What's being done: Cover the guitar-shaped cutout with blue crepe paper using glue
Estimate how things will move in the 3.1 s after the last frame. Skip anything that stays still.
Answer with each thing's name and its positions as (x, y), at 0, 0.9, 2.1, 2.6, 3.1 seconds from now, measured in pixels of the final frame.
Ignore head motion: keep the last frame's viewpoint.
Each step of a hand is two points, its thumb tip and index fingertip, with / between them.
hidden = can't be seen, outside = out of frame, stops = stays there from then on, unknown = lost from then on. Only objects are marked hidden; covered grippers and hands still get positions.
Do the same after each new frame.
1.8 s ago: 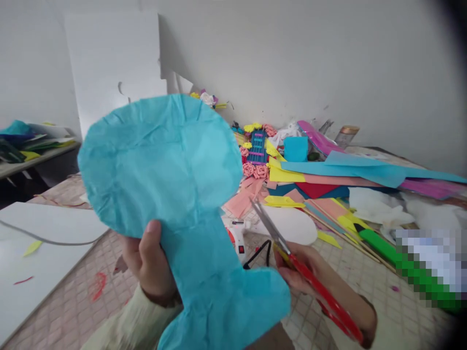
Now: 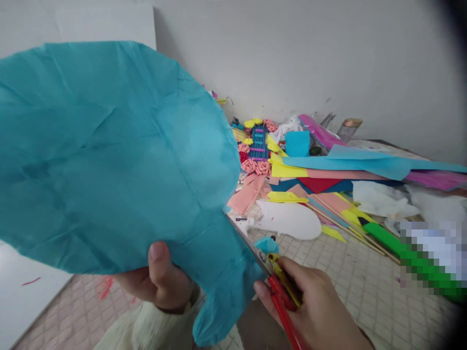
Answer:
blue paper-covered guitar-shaped cutout: (157, 193) (160, 192) (165, 199) (196, 221) (230, 257)
red and yellow scissors: (276, 284) (277, 285) (285, 278) (335, 225) (337, 245)
left hand: (160, 248)/(120, 227) (161, 251)/(121, 227) (163, 241)/(121, 216) (168, 214)/(155, 201) (197, 222)/(193, 209)
right hand: (254, 282)/(275, 296) (255, 287)/(279, 304) (264, 286)/(287, 302) (325, 226)/(331, 227) (323, 218)/(308, 215)

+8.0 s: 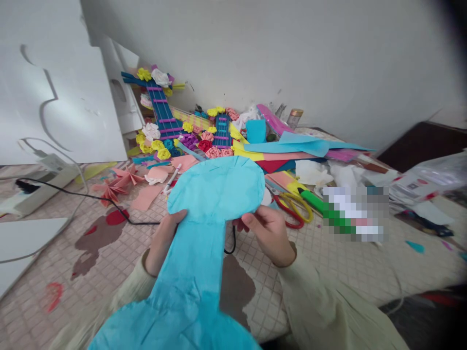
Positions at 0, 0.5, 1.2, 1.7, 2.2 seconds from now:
blue paper-covered guitar-shaped cutout: (197, 255) (178, 251) (154, 249) (122, 294) (144, 266)
white hot glue gun: hidden hidden hidden (209, 215) (246, 152)
right hand: (241, 216)/(240, 227) (268, 202)/(255, 193) (243, 218)/(235, 212) (198, 221)/(214, 222) (240, 159)/(237, 171)

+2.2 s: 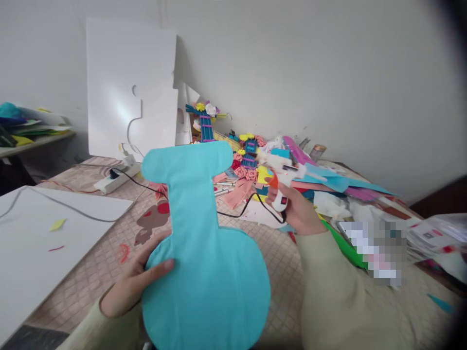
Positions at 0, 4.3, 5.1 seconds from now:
white hot glue gun: (277, 178) hidden (291, 238)

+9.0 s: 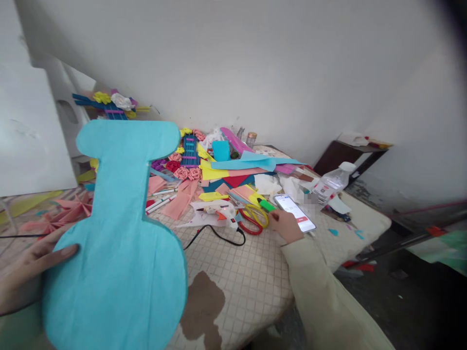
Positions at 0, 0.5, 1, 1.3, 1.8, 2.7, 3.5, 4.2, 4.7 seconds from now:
blue paper-covered guitar-shaped cutout: hidden (127, 234) (123, 213) (117, 216) (114, 214) (106, 211) (96, 215) (74, 214) (66, 215)
thin wooden stick: hidden (244, 197) (226, 215) (212, 231) (202, 234) (191, 244) (189, 239) (189, 259) (191, 266)
right hand: (270, 215)/(266, 218) (248, 199)/(250, 197) (237, 224)/(229, 219) (226, 236)/(214, 231) (217, 233)/(205, 234) (230, 245)/(207, 243) (234, 245)/(213, 244) (234, 264)/(212, 265) (245, 287)/(215, 280)

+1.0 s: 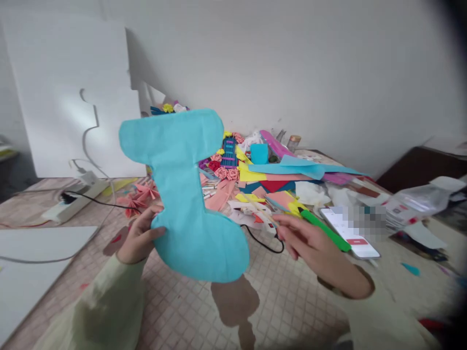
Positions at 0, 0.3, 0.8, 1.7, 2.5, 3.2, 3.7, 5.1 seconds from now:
blue paper-covered guitar-shaped cutout: (182, 199) (180, 201) (180, 199) (176, 195) (169, 197) (157, 194) stops
thin wooden stick: (269, 217) (254, 229) (247, 230) (239, 236) (237, 231) (236, 249) (238, 255) (238, 258)
left hand: (168, 227)/(163, 216) (165, 234)/(163, 218) (181, 234)/(178, 215) (178, 237)/(178, 217) (175, 242)/(173, 229) (168, 245)/(160, 238) (170, 246)/(161, 240) (170, 249)/(164, 242)
right hand: (281, 228)/(271, 221) (269, 237)/(256, 230) (262, 231)/(249, 231) (278, 245)/(254, 238) (283, 246)/(260, 240) (282, 264)/(259, 260) (293, 291)/(262, 274) (294, 280)/(263, 264)

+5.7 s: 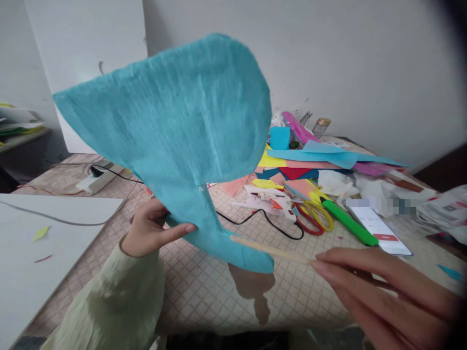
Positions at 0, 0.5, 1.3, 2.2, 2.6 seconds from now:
thin wooden stick: (274, 251) (266, 241) (272, 246) (260, 238) (272, 234)
right hand: (344, 280)/(304, 263) (327, 267)/(294, 245) (346, 274)/(306, 260) (322, 265)/(291, 249) (333, 264)/(305, 249)

